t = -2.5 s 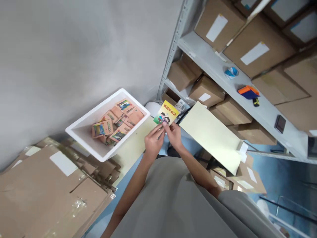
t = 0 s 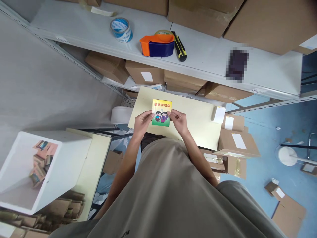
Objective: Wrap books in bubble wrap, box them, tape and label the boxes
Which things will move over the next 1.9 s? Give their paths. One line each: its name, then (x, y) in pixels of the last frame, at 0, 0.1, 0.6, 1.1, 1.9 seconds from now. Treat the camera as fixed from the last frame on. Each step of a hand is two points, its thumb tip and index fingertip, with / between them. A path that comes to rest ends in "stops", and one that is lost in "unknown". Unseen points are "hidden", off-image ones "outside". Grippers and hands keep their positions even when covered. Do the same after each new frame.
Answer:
small yellow and green children's book: (161, 113) (161, 113) (164, 105) (165, 112) (167, 111)
left hand: (154, 113)/(154, 112) (155, 114)/(155, 112) (166, 117)/(163, 111) (159, 114)/(157, 111) (159, 114)/(158, 112)
right hand: (168, 112)/(164, 111) (167, 112)/(164, 110) (164, 114)/(164, 108) (172, 112)/(170, 110) (175, 114)/(173, 112)

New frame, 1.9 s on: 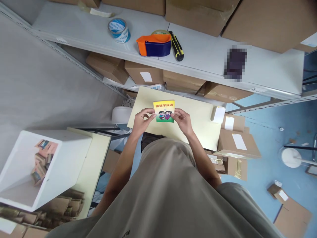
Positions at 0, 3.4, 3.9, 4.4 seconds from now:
small yellow and green children's book: (164, 111) hidden hidden (147, 97)
white foam wrapping sheet: hidden (143, 119) (140, 120) (122, 116)
right hand: (171, 114)/(170, 111) (144, 115)/(143, 114) unknown

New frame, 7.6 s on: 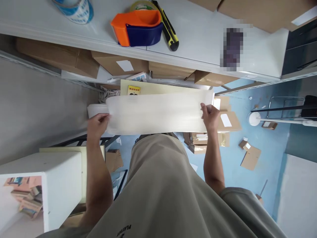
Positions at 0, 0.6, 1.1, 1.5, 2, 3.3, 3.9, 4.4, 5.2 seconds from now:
small yellow and green children's book: (134, 91) (134, 91) (134, 91) (134, 91) (135, 90) (189, 117) (189, 115) (187, 114) (192, 116)
white foam wrapping sheet: (158, 112) (168, 115) (166, 116) (163, 116) (163, 116) (168, 115) (166, 115) (164, 115) (170, 113)
left hand: (110, 117)/(110, 116) (152, 119)/(144, 109) (153, 123)/(146, 112) (131, 105)/(131, 103) (130, 90)/(129, 91) (186, 119)/(186, 119) (188, 117)/(185, 118) (190, 116)/(184, 115) (192, 123)/(193, 120)
right hand: (202, 104)/(201, 112) (199, 111)/(199, 116) (187, 118)/(189, 114) (138, 111)/(133, 105) (136, 113)/(134, 106) (199, 118)/(198, 119) (192, 117)/(189, 117) (193, 116)/(193, 116) (196, 115)/(193, 114)

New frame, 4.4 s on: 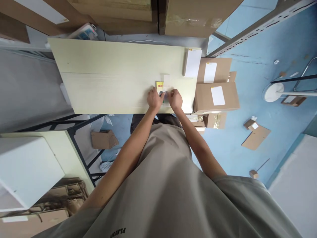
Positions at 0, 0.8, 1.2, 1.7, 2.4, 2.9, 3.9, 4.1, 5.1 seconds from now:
small yellow and green children's book: (161, 90) (162, 91) (157, 92) (154, 91) (155, 92) (151, 92) (139, 91) stops
white foam wrapping sheet: (129, 92) (130, 89) (128, 88) (138, 90) (150, 93) (149, 92) (133, 93) stops
yellow and black utility knife: outside outside outside outside outside outside outside hidden (136, 55)
left hand: (165, 93)/(158, 90) (164, 102)/(165, 98) (155, 101)/(155, 98) (148, 100)/(148, 101) (147, 100)/(149, 93) (142, 98)/(147, 93) (48, 49)/(51, 42) outside outside
right hand: (169, 92)/(171, 93) (168, 90)/(164, 89) (151, 77)/(157, 80) (145, 79)/(148, 79) (158, 94)/(160, 94) (153, 95)/(154, 93) (16, 9)/outside unknown

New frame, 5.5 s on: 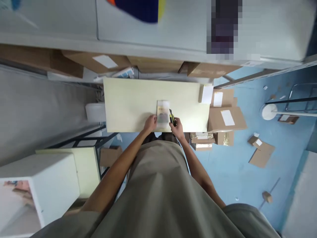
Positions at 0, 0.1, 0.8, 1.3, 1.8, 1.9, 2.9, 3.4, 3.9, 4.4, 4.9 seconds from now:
white foam wrapping sheet: (162, 114) (163, 114) (161, 110) (161, 113) (162, 115) (162, 115) (162, 115) (164, 114) (169, 112) (166, 110) (157, 113)
yellow and black utility knife: (172, 118) (169, 118) (156, 109) (156, 116) (159, 140) (162, 137) (185, 12) (186, 19) stops
left hand: (155, 121)/(157, 119) (157, 121)/(158, 119) (149, 113)/(155, 109) (149, 113)/(155, 111) (151, 116)/(155, 109) (150, 118)/(154, 110) (159, 104)/(162, 98) (159, 122)/(159, 118) (162, 114)/(160, 114) (161, 115)/(156, 114) (159, 117)/(160, 112)
right hand: (169, 123)/(172, 118) (167, 123)/(169, 118) (156, 113)/(158, 105) (157, 122)/(156, 113) (160, 144)/(162, 134) (162, 142)/(165, 132) (183, 26)/(187, 19) (168, 118)/(168, 117) (170, 116)/(170, 116) (169, 113)/(173, 106) (157, 115)/(160, 115)

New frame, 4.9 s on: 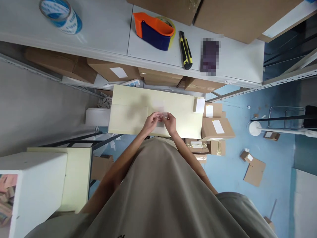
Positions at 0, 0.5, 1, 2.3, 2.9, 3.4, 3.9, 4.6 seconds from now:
small yellow and green children's book: (160, 117) (142, 111) (123, 100) stops
white foam wrapping sheet: (160, 114) (142, 109) (122, 98) (116, 102) stops
flattened cardboard box with white labels: hidden hidden hidden outside outside outside outside (149, 135)
left hand: (161, 117)/(162, 114) (134, 111)/(137, 112) (116, 102)/(117, 102) (88, 173)/(93, 169) outside outside outside unknown
right hand: (160, 114)/(162, 116) (145, 108)/(148, 107) (126, 100)/(126, 103) (102, 150)/(106, 148) outside outside outside (167, 143)/(170, 138)

